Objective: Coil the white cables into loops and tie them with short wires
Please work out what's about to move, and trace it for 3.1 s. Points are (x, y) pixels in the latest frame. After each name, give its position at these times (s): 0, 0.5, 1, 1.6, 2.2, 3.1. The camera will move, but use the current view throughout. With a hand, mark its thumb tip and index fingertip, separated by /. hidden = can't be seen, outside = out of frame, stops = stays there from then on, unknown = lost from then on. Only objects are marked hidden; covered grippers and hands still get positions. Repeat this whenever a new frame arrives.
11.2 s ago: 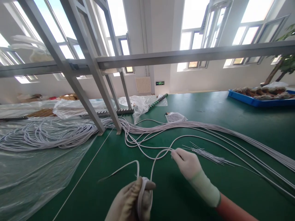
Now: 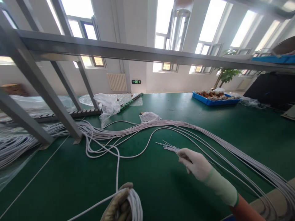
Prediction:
white cable being coiled: hidden hidden outside (139, 220) outside outside
short white tie wire: (177, 153) (163, 179) outside (148, 188) (145, 191) (142, 193)
right hand: (180, 159)/(176, 159) (145, 199)/(139, 208) outside/(133, 195) (144, 204)/(135, 192) (143, 202)/(134, 198) (143, 199)/(142, 185)

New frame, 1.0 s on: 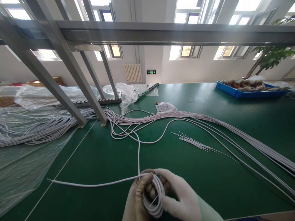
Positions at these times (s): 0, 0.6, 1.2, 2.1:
white cable being coiled: (154, 195) (157, 194) (158, 200) (153, 195)
short white tie wire: (153, 200) (165, 171) (163, 173) (160, 174)
right hand: (158, 200)/(152, 174) (162, 183)/(154, 171) (162, 181)/(153, 176) (161, 178)/(160, 167)

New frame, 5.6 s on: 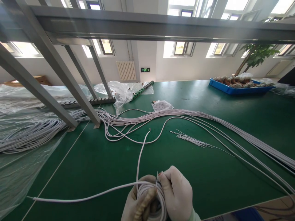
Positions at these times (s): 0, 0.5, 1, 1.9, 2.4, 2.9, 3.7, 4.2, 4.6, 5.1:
white cable being coiled: (153, 200) (153, 202) (153, 204) (155, 201) (157, 204) (154, 201) (153, 197) (155, 193) (155, 200) (146, 190)
short white tie wire: (157, 178) (157, 184) (156, 190) (159, 181) (163, 190) (160, 182) (158, 179) (158, 182) (158, 185) (150, 172)
right hand: (162, 173)/(162, 185) (165, 171)/(159, 167) (158, 190)/(161, 192) (169, 157)/(164, 169) (164, 194)/(161, 191) (165, 166)/(167, 179) (163, 169)/(160, 175) unknown

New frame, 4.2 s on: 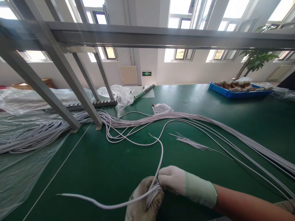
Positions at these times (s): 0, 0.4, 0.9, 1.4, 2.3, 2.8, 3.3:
white cable being coiled: (153, 193) (153, 200) (145, 191) (149, 188) (148, 193) (149, 191) (149, 186)
short white tie wire: (157, 183) (157, 186) (149, 174) (152, 172) hidden hidden hidden
left hand: (162, 186)/(159, 183) (157, 184)/(152, 180) (145, 173)/(142, 171) (143, 173)/(145, 171) (150, 178)/(147, 176) (149, 173)/(147, 169) (138, 171)/(146, 168)

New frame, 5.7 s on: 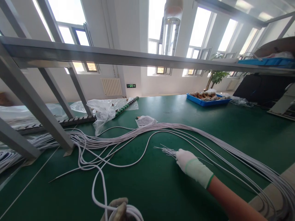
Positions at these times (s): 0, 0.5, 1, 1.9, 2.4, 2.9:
short white tie wire: hidden (156, 176) (146, 209) outside (136, 209) outside
right hand: (176, 164)/(177, 160) (168, 180)/(162, 180) (161, 199)/(156, 205) outside/(138, 201) outside/(129, 205) outside

